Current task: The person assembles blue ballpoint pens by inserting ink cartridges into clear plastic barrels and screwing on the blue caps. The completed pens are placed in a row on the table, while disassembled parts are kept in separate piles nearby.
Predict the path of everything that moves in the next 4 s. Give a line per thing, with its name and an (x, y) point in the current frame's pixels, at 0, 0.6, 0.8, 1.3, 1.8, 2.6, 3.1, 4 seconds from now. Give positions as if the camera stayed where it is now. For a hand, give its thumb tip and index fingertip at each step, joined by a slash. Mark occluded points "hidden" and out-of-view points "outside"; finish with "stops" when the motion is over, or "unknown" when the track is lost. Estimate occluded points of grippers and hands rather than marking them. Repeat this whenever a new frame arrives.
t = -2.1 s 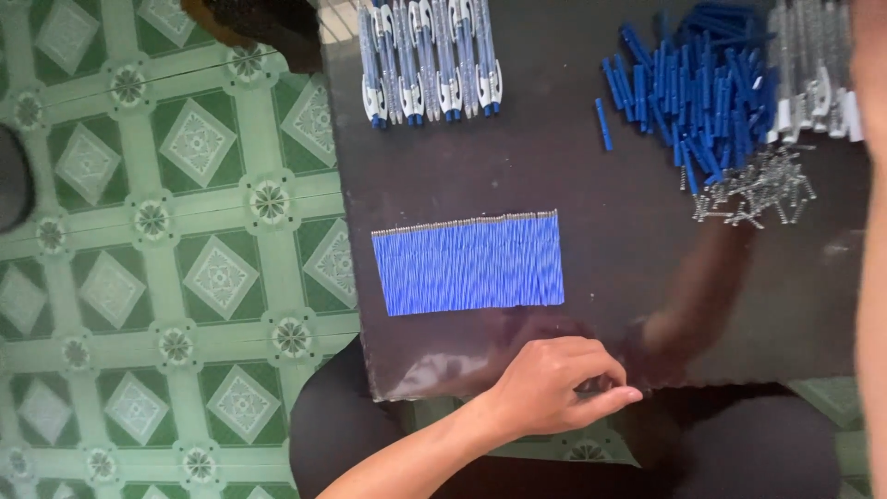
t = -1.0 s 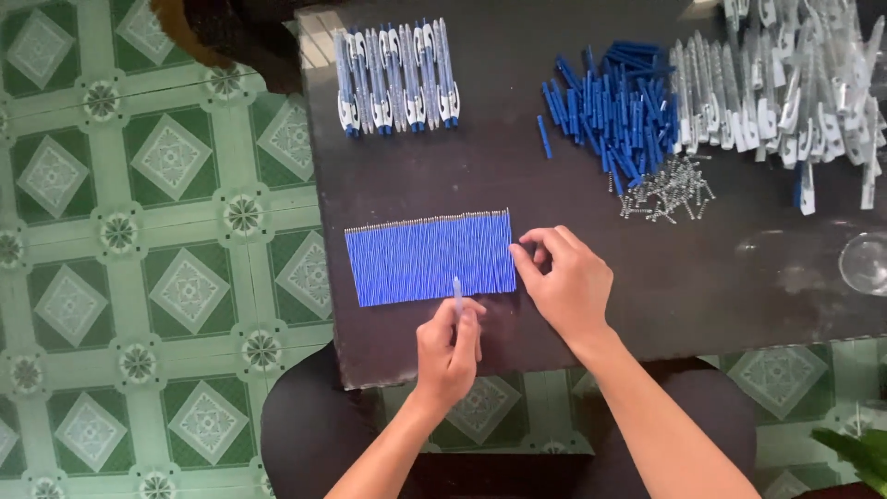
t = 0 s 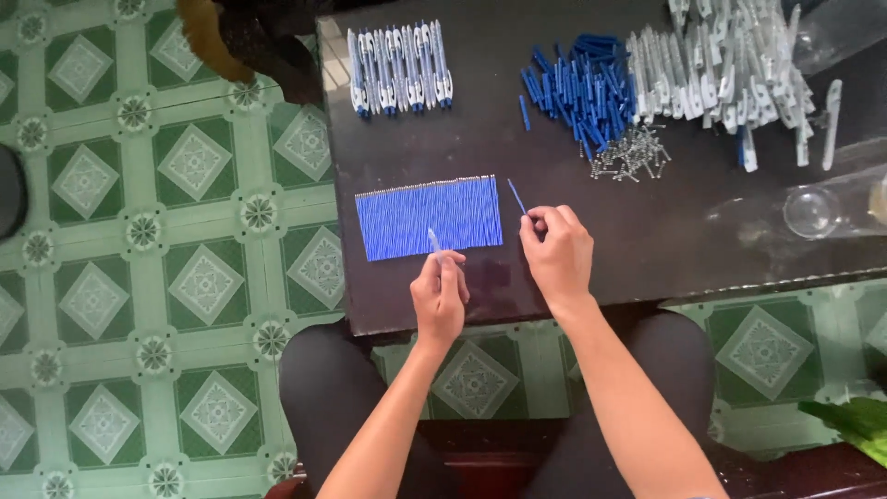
clear pen barrel with white clip: (439, 256) (449, 307) (455, 301) (455, 303) (411, 296) (448, 306) (437, 302) (427, 287)
thin blue ink cartridge: (523, 208) (545, 267) (537, 261) (535, 253) (480, 335) (474, 324) (475, 314) (468, 276)
left hand: (445, 260)/(467, 264) (454, 303)/(469, 292) (461, 300)/(474, 289) (458, 298)/(475, 293) (400, 284)/(430, 298) (446, 296)/(464, 309) (458, 310)/(456, 299) (468, 292)/(465, 293)
right hand: (528, 222)/(532, 224) (560, 276)/(562, 281) (547, 272)/(553, 275) (543, 267)/(546, 269) (492, 354)/(483, 352) (489, 339)/(488, 333) (499, 332)/(498, 320) (588, 203)/(592, 208)

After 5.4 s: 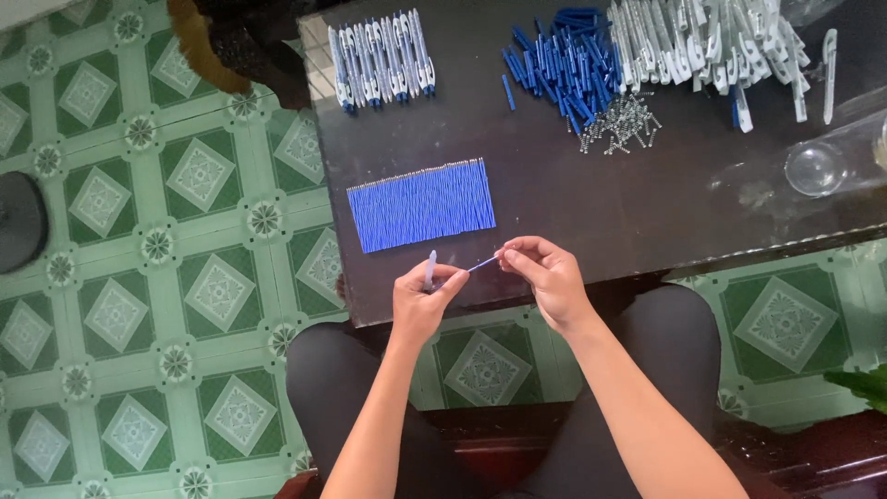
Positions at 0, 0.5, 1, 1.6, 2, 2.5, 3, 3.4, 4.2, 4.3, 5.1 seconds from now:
clear pen barrel with white clip: (430, 273) (439, 275) (413, 231) (455, 273) (408, 259) (400, 259) (398, 258) (404, 258) (415, 259) (421, 260) (445, 261)
thin blue ink cartridge: (474, 268) (484, 276) (476, 294) (480, 287) (447, 268) (438, 267) (432, 264) hidden hidden hidden hidden
small metal spring: (498, 255) (490, 250) (461, 275) hidden hidden hidden hidden hidden hidden hidden hidden
blue plastic pen cap: (509, 91) (509, 91) (509, 91) (509, 91) (506, 93) (498, 214) (471, 266) (467, 270) (466, 274) (468, 276) (490, 237)
left hand: (469, 275)/(464, 275) (466, 274)/(469, 265) (413, 232)/(429, 213) (472, 277)/(479, 274) (427, 258)/(434, 260) (412, 256)/(420, 259) (409, 254)/(417, 258) (420, 256)/(427, 258) (434, 260)/(441, 261) (443, 261)/(447, 263) (456, 268)/(458, 257)
right hand: (507, 253)/(506, 244) (481, 272)/(478, 278) (476, 292)/(468, 295) (483, 265)/(489, 275) (505, 124)/(512, 127) (503, 191)/(501, 200) (487, 274)/(485, 263) (482, 279)/(480, 270) (475, 275)/(469, 279) (471, 278)/(468, 282) (469, 285)/(468, 279)

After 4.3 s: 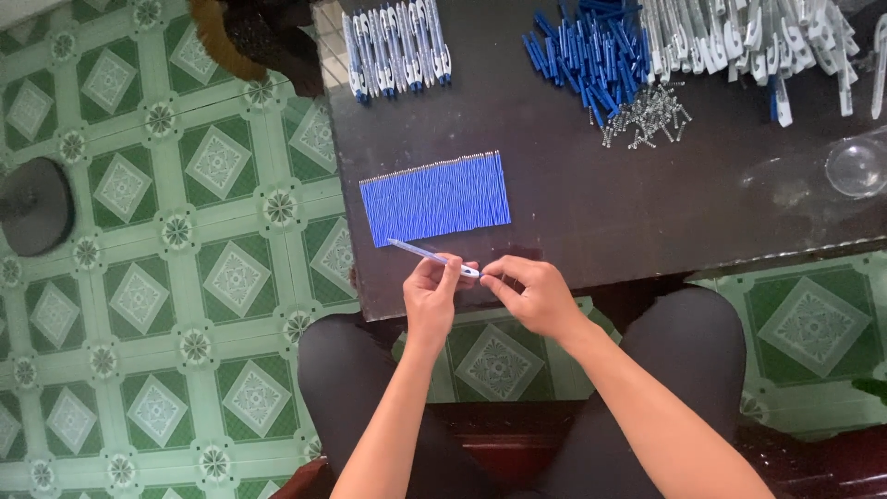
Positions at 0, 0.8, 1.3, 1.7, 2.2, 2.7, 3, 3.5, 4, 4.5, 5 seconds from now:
clear pen barrel with white clip: (434, 258) (461, 259) (489, 238) (481, 193) (480, 34) (456, 29) (451, 37) stops
blue plastic pen cap: (482, 276) (507, 236) (523, 208) (487, 147) (469, 3) hidden hidden hidden hidden hidden hidden
clear pen barrel with white clip: hidden hidden hidden hidden hidden hidden hidden hidden hidden (537, 115) (429, 257)
left hand: (456, 258)/(461, 260) (470, 266)/(473, 254) (454, 268)/(455, 261) (476, 249)/(468, 239) (490, 262)/(489, 252) (491, 260)/(490, 249) (492, 258)/(490, 251) (494, 257)/(493, 250) (488, 263)/(489, 257) (480, 240)/(482, 216) (439, 252)/(451, 274)
right hand: (485, 277)/(482, 281) (483, 284)/(482, 277) (512, 253)/(510, 235) (464, 209)/(470, 216) (481, 55)/(487, 47) (458, 30)/(458, 34) (452, 30)/(460, 46) (484, 28)/(477, 20) (729, 3)/(735, 2) (582, 128)/(576, 152) (577, 72)/(585, 80)

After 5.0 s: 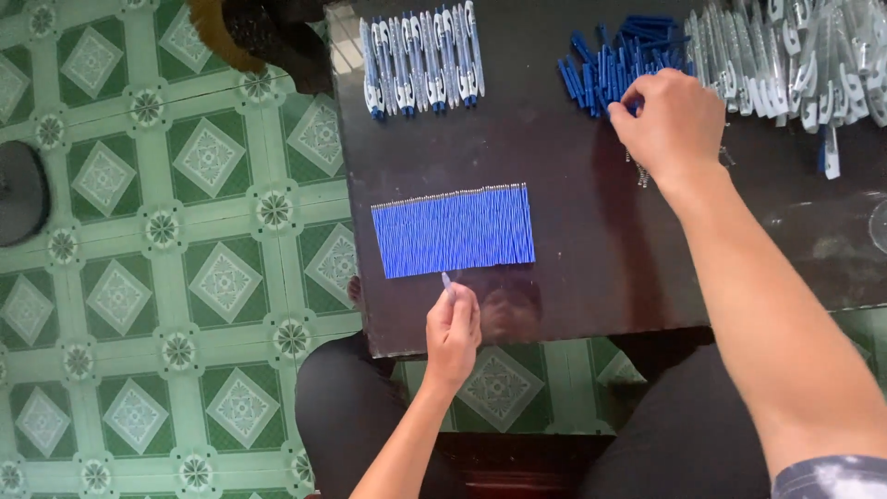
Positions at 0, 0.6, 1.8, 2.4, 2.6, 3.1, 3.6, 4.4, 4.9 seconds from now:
clear pen barrel with white clip: (452, 295) (454, 294) (494, 287) (555, 226) (584, 212) (575, 211) (604, 191) (622, 174) (558, 176)
blue plastic pen cap: (633, 105) hidden (704, 185) (760, 195) (736, 201) (729, 197) (667, 211) (721, 198) (720, 201)
blue plastic pen cap: hidden hidden (550, 225) (556, 232) (565, 216) (586, 178) stops
small metal spring: hidden hidden (672, 179) (719, 178) (688, 187) (689, 178) (629, 197) (672, 184) (683, 183)
left hand: (464, 290)/(476, 315) (467, 289)/(477, 313) (526, 289)/(505, 305) (539, 228)/(553, 220) (559, 214)/(568, 219) (589, 212)/(586, 202) (623, 201)/(628, 176) (641, 186)/(642, 181) (565, 198)/(546, 195)
right hand: (620, 102)/(627, 110) (610, 120)/(613, 128) (673, 179)/(678, 190) (728, 186)/(717, 184) (702, 198)/(696, 192) (703, 183)/(693, 192) (643, 202)/(629, 202) (687, 179)/(684, 177) (695, 181)/(689, 176)

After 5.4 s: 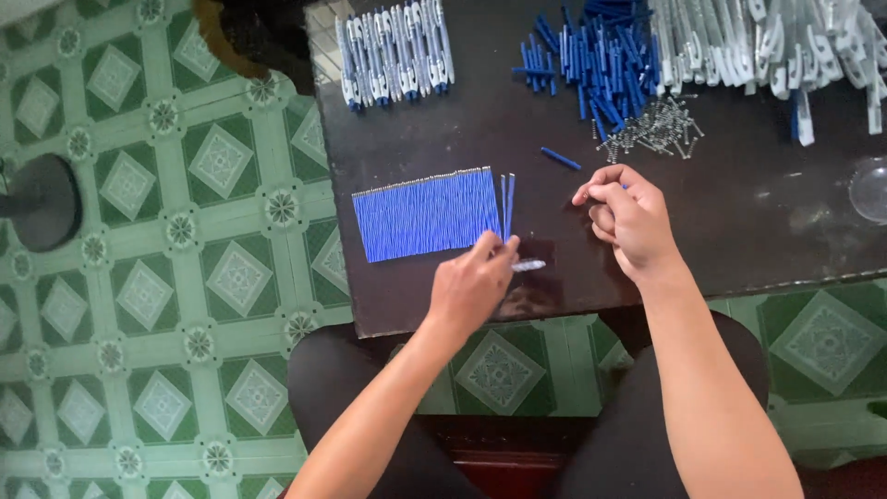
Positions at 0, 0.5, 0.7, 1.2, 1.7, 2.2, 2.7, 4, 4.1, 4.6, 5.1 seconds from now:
clear pen barrel with white clip: (518, 266) (518, 238) (536, 199) (540, 181) (519, 261) (453, 273) (451, 273) (402, 251) (406, 252) (452, 262) (392, 243)
blue plastic pen cap: (643, 186) (601, 199) (610, 201) (626, 197) (642, 198) (555, 228) (547, 232) (500, 284) (499, 284) (535, 249) (496, 256)
small metal spring: (579, 195) (560, 199) (560, 200) (577, 192) (587, 196) (507, 236) (500, 245) (451, 286) (452, 287) hidden hidden
thin blue ink cartridge: (510, 207) (515, 210) (522, 198) (533, 184) (540, 267) (498, 261) (494, 262) (473, 306) (473, 306) (494, 273) (444, 244)
left hand: (512, 259)/(517, 242) (515, 246)/(510, 231) (524, 218)/(514, 218) (519, 212)/(518, 212) (538, 292)/(541, 287) (491, 283)/(493, 276) (490, 279)/(491, 273) (392, 247)/(403, 224) (397, 248)/(408, 225) (449, 263)/(470, 251) (387, 243)/(405, 238)
right hand: (593, 188)/(592, 186) (563, 202)/(559, 181) (566, 200)/(568, 178) (581, 190)/(588, 179) (598, 191)/(605, 180) (511, 230)/(516, 221) (504, 242)/(509, 230) (471, 300)/(459, 303) (471, 300)/(460, 302) (497, 236)/(496, 255) (505, 257)/(498, 260)

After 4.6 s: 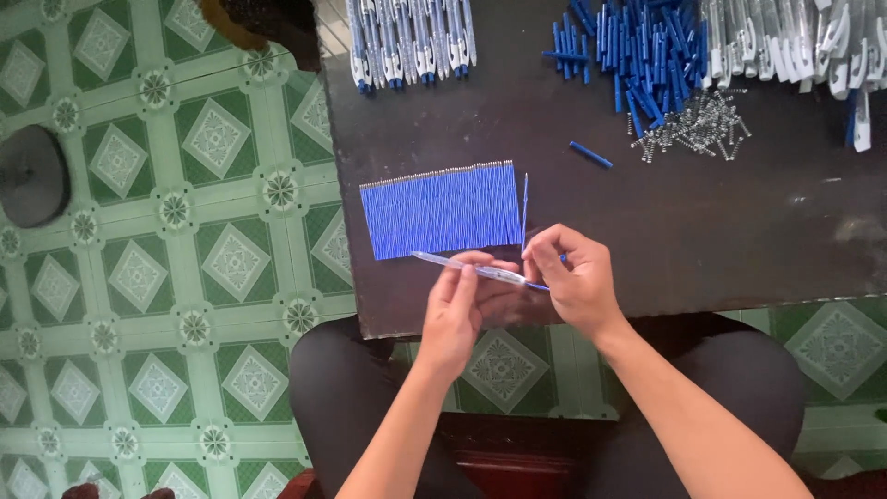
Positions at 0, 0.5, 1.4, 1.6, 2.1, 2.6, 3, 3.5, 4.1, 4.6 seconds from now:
clear pen barrel with white clip: (470, 268) (405, 245) (412, 247) (433, 254) (448, 258) (428, 248) (451, 248) (470, 257) (487, 255) (490, 260)
blue plastic pen cap: (563, 258) (518, 262) (496, 259) (499, 262) (510, 267) (497, 260) (514, 256) (526, 263) (541, 261) hidden
thin blue ink cartridge: (516, 281) (462, 247) (449, 253) hidden hidden hidden hidden hidden hidden hidden
left hand: (466, 269)/(489, 256) (399, 245)/(419, 240) (413, 249)/(433, 247) (434, 253)/(453, 252) (449, 259)/(470, 256) (430, 249)/(451, 241) (464, 249)/(485, 236) (491, 264)/(502, 248) (491, 264)/(498, 253) (497, 267)/(501, 252)
right hand: (521, 242)/(519, 262) (527, 263)/(520, 267) (508, 262)/(508, 249) (504, 266)/(504, 253) (498, 273)/(504, 267) (515, 264)/(501, 250) (522, 255)/(517, 245) (530, 260)/(523, 253) (534, 267)/(530, 252) (511, 285)/(511, 266)

